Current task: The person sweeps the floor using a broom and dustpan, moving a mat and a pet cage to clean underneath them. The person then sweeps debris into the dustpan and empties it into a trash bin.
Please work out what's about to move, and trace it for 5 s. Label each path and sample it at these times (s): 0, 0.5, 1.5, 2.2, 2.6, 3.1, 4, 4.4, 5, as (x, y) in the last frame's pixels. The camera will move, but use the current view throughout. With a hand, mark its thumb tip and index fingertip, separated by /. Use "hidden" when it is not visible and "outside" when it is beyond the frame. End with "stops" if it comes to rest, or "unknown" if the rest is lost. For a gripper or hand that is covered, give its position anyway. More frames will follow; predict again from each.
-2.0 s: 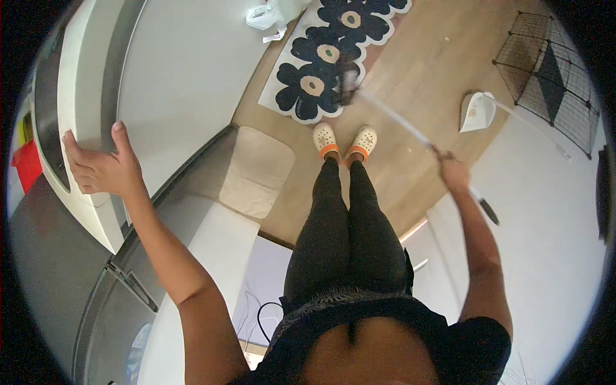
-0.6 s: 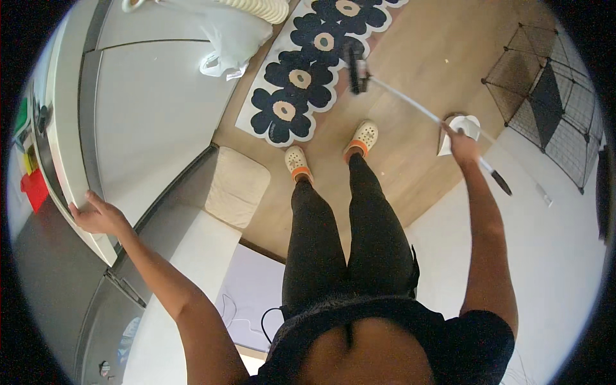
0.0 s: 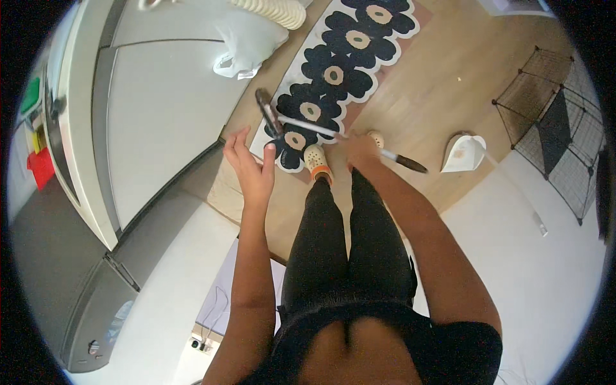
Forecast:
broom with white handle and dark bristles: (316, 128) (471, 115) (449, 99) (480, 78) (378, 60) (509, 68) (497, 41) (471, 53) (431, 40)
left hand: (268, 146)/(248, 129) (292, 196)/(289, 190) (317, 171)/(314, 169) (319, 104)/(317, 108) (331, 94)/(327, 95) (370, 100)/(365, 104) (401, 95)/(395, 99) (411, 69)/(406, 73) (410, 92)/(403, 96)
right hand: (352, 145)/(344, 134) (500, 162)/(493, 145) (488, 152)/(480, 134) (511, 125)/(506, 112) (414, 84)/(401, 77) (542, 114)/(533, 97) (535, 89)/(527, 77) (503, 103)/(495, 88) (468, 74)/(455, 61)

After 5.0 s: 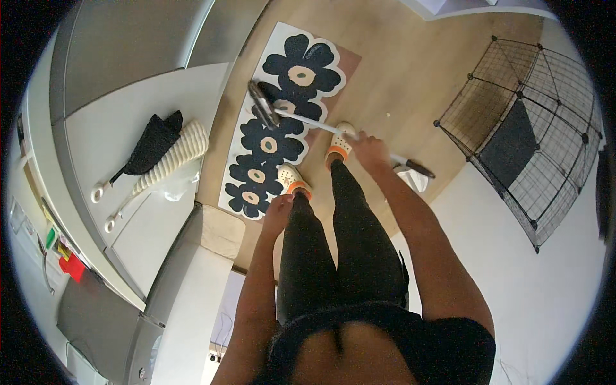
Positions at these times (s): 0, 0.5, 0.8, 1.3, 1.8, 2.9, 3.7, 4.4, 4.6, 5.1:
broom with white handle and dark bristles: (316, 123) (400, 122) (287, 183) (378, 158) (279, 200) (407, 167) (412, 183) (281, 252) (281, 238) (395, 161)
long mat with black flower pattern: (271, 137) (271, 137) (271, 137) (271, 137) (271, 137) (271, 137) (253, 221) (250, 322) (257, 316) (263, 292)
left hand: (290, 200)/(291, 198) (285, 222)/(288, 220) (291, 225)/(294, 222) (279, 237)/(280, 234) (295, 229)/(297, 228) (302, 166)/(305, 165) (247, 259)/(251, 254) (261, 368)/(259, 361) (259, 359)/(260, 354) (266, 342)/(267, 335)
right hand: (361, 145)/(346, 135) (460, 178)/(449, 162) (320, 184)/(313, 179) (424, 201)/(413, 184) (314, 207)/(301, 201) (438, 230)/(435, 218) (461, 234)/(464, 222) (300, 251)/(290, 246) (300, 234)/(296, 227) (440, 198)/(430, 181)

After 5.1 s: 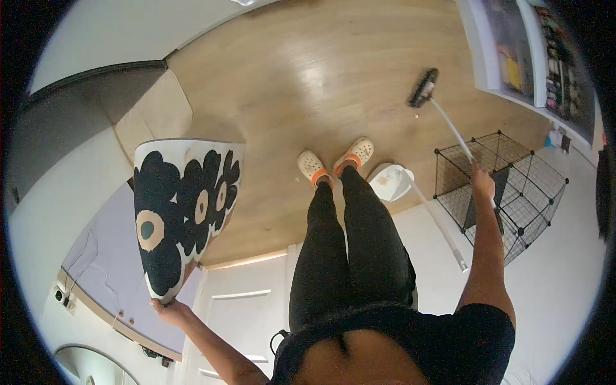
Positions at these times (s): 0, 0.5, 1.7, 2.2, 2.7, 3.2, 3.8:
broom with white handle and dark bristles: (454, 132) (243, 93) (247, 29) (439, 59) (472, 121) (437, 37) (516, 145)
long mat with black flower pattern: (188, 207) (169, 200) (199, 120) (205, 122) (221, 131) (301, 82) (405, 35)
left hand: (151, 301)/(154, 290) (147, 308)/(149, 291) (129, 279)/(135, 256) (133, 262)/(143, 242) (131, 275)/(140, 249) (161, 269)/(182, 226) (344, 79)/(355, 76)
right hand: (477, 176)/(474, 160) (279, 99)/(270, 93) (263, 33)/(264, 33) (477, 111)/(470, 94) (494, 182)/(489, 169) (461, 65)/(455, 61) (524, 189)/(523, 175)

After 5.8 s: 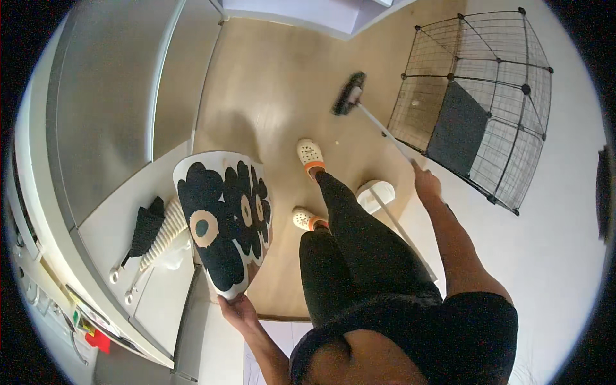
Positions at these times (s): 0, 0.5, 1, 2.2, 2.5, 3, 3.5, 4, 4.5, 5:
broom with white handle and dark bristles: (387, 133) (374, 155) (360, 127) (425, 190) (371, 197) stops
long mat with black flower pattern: (225, 217) (223, 210) (232, 213) (264, 182) (260, 186) (245, 197) (250, 215) (219, 194) stops
left hand: (218, 294)/(222, 281) (216, 299)/(220, 290) (234, 301)/(239, 298) (271, 282)/(278, 276) (273, 308)/(280, 302) (262, 329)/(261, 319) (231, 306)/(234, 305) (272, 275)/(273, 268) (216, 304)/(219, 300) (212, 329)/(214, 322)
right hand: (417, 168)/(411, 153) (406, 189)/(399, 177) (391, 166)/(386, 156) (454, 217)/(454, 210) (330, 250)/(315, 272) (335, 202)/(332, 206) (235, 233)/(240, 233) (277, 180)/(289, 161) (327, 215)/(328, 203) (335, 215)/(339, 209)

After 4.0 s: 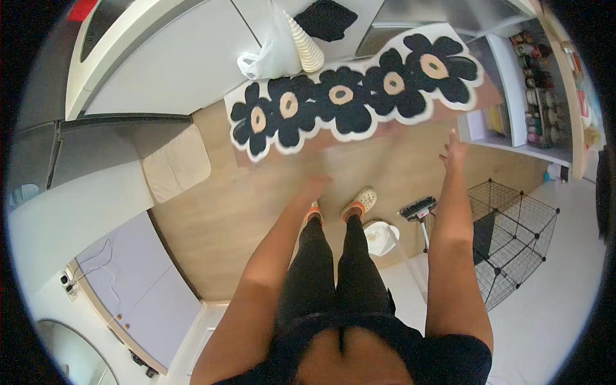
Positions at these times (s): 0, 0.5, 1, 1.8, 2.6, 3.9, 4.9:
broom with white handle and dark bristles: (424, 231) (424, 231) (424, 231) (424, 231) (424, 231) (424, 231) (307, 264)
white long-handled dustpan: (381, 238) (381, 238) (381, 238) (381, 238) (381, 238) (394, 244) (381, 248)
left hand: (330, 181)/(331, 180) (259, 130)/(263, 133) (224, 134)/(227, 137) (279, 55)/(281, 64) (370, 54)/(364, 54) (427, 299)/(438, 302) (437, 287)/(438, 287)
right hand: (450, 133)/(456, 137) (442, 181)/(442, 178) (436, 189)/(434, 192) (445, 213)/(444, 212) (474, 206)/(474, 207) (442, 294)/(449, 293) (314, 287)/(313, 293)

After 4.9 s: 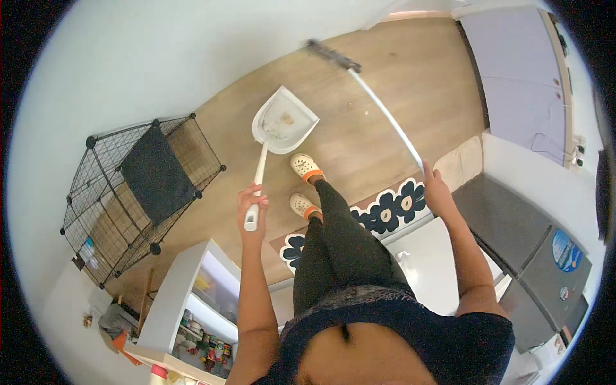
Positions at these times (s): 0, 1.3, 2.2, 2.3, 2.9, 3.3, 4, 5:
broom with white handle and dark bristles: (388, 116) (395, 138) (349, 147) (377, 118) (329, 105) (300, 166) (280, 131) (306, 194)
white long-handled dustpan: (284, 121) (270, 145) (265, 151) (262, 155) (253, 185) (252, 190) (247, 196) (240, 204)
left hand: (267, 200)/(266, 201) (229, 198)/(228, 199) (220, 218)/(218, 215) (219, 232)/(217, 230) (235, 278)/(231, 276) (236, 272)/(234, 271) (235, 277)/(233, 276) (217, 283)/(215, 282)
right hand: (431, 185)/(427, 163) (392, 179)/(398, 171) (360, 210)/(366, 196) (376, 159)/(382, 149) (324, 145)/(326, 139) (321, 228)/(317, 212) (287, 191)/(285, 179) (315, 265)/(315, 251)

